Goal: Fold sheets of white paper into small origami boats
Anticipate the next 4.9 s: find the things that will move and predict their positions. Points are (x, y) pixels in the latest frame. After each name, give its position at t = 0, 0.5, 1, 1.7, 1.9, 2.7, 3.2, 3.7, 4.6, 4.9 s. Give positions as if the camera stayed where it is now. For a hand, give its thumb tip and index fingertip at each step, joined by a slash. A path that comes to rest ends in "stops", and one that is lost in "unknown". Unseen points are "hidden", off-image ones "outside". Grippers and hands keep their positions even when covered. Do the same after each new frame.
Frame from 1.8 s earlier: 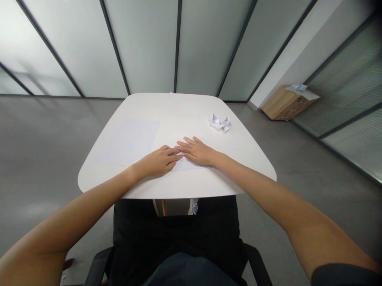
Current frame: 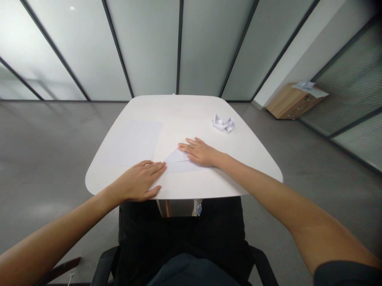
white paper folded into a triangular hat shape: (182, 162) (186, 161) (186, 161) (188, 159) (189, 159) (191, 159) (188, 154) (187, 152) stops
left hand: (160, 187)/(169, 169) (183, 160)/(185, 157) (181, 159)/(186, 155) (181, 159)/(183, 154) (181, 159)/(184, 154) (182, 159)/(184, 155) (181, 154)/(183, 150) (176, 167)/(181, 153) (175, 157)/(178, 153) (176, 156)/(177, 153)
right hand: (189, 156)/(178, 149) (187, 156)/(178, 144) (188, 156)/(183, 144) (196, 156)/(188, 146) (201, 158)/(192, 148) (220, 169)/(209, 160) (202, 165)/(195, 152) (201, 162)/(194, 151) (200, 162)/(194, 150) (196, 161)/(194, 153)

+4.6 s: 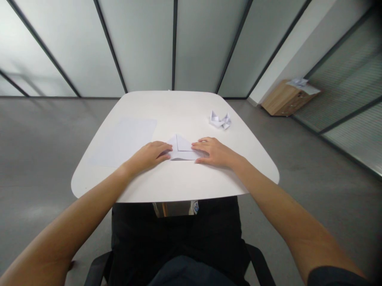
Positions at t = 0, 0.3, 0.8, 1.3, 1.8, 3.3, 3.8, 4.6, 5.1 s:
left hand: (170, 156)/(173, 151) (170, 155)/(172, 152) (171, 153)/(172, 151) (173, 162)/(173, 149) (167, 158)/(173, 153) (163, 147)/(165, 142) (163, 149)/(164, 144) (164, 151)/(167, 141) (169, 150)/(166, 147)
right hand: (196, 161)/(190, 148) (192, 159)/(190, 151) (185, 161)/(186, 151) (187, 155)/(185, 154) (200, 156)/(189, 153) (196, 146)/(194, 144) (195, 147)/(193, 141) (198, 148)/(195, 144) (197, 147)/(196, 143)

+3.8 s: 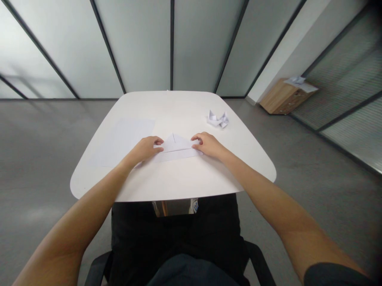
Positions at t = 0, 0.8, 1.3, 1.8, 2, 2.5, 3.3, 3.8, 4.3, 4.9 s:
left hand: (161, 149)/(162, 143) (162, 151)/(165, 141) (167, 150)/(164, 147) (160, 150)/(163, 138) (160, 151)/(163, 141) (162, 154)/(172, 154) (163, 155)/(174, 151) (163, 156)/(174, 153) (171, 160)/(173, 151) (170, 161)/(174, 152)
right hand: (193, 146)/(191, 141) (196, 148)/(193, 143) (195, 147)/(194, 143) (197, 145)/(195, 141) (198, 144)/(195, 139) (199, 143)/(192, 140) (182, 159)/(173, 154) (183, 158)/(175, 153) (181, 163)/(172, 152) (186, 160)/(181, 146)

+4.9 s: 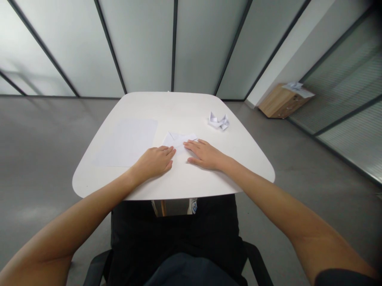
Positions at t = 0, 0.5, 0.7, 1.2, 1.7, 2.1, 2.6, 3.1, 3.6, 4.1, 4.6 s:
white paper folded into a triangular hat shape: (177, 145) (178, 145) (179, 145) (177, 144) (178, 141) (178, 140) (179, 136) (180, 144) (181, 143) (180, 137) (179, 137)
left hand: (172, 161)/(176, 152) (171, 161)/(176, 151) (172, 160)/(176, 152) (165, 146)/(165, 145) (162, 148)/(162, 144) (158, 145)/(158, 143) (158, 141)/(159, 141) (161, 146)/(168, 144) (165, 147)/(168, 146) (163, 141)/(165, 133) (164, 140)/(167, 139)
right hand: (187, 161)/(182, 147) (197, 148)/(194, 142) (194, 141)/(193, 138) (188, 145)/(186, 136) (192, 142)/(194, 141) (198, 144)/(194, 141) (199, 138)/(196, 136) (199, 142)/(194, 143) (200, 145)/(197, 145) (197, 141)/(196, 143) (196, 140)/(194, 139)

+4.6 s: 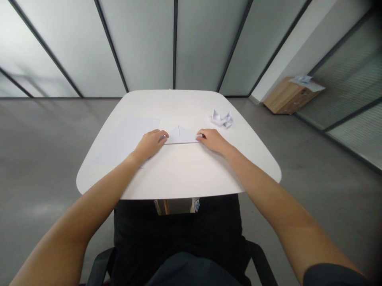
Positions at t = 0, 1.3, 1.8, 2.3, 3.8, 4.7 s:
left hand: (166, 139)/(168, 138) (171, 146)/(177, 144) (171, 149)/(176, 146) (173, 154)/(177, 146) (173, 155)/(175, 145) (174, 144)/(173, 140)
right hand: (198, 138)/(196, 137) (193, 144)/(183, 143) (178, 155)/(179, 144) (173, 158)/(180, 143) (189, 155)/(185, 141) (191, 144)/(188, 139)

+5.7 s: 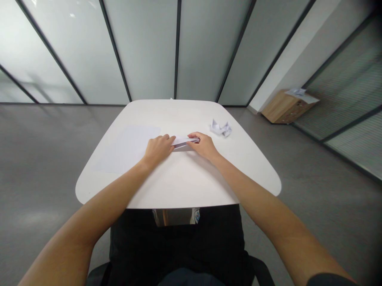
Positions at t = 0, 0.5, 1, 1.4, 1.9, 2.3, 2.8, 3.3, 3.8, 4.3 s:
white paper folded into a triangular hat shape: (182, 142) (186, 135) (182, 139) (182, 142) (193, 134) (195, 134) (186, 136) (181, 137) stops
left hand: (173, 146)/(175, 139) (172, 142)/(179, 129) (172, 140)/(178, 127) (174, 140)/(178, 129) (183, 149)/(186, 132) (185, 152)/(189, 132) (173, 150)/(179, 136) (169, 144)/(170, 131) (168, 145)/(168, 135) (169, 144)/(169, 137)
right hand: (188, 143)/(187, 137) (181, 142)/(187, 127) (187, 140)/(184, 130) (191, 139)/(185, 132) (187, 139)/(186, 137) (189, 138)/(188, 135) (194, 138)/(195, 133) (197, 141)/(199, 136) (199, 142)/(199, 136) (200, 141)/(199, 136)

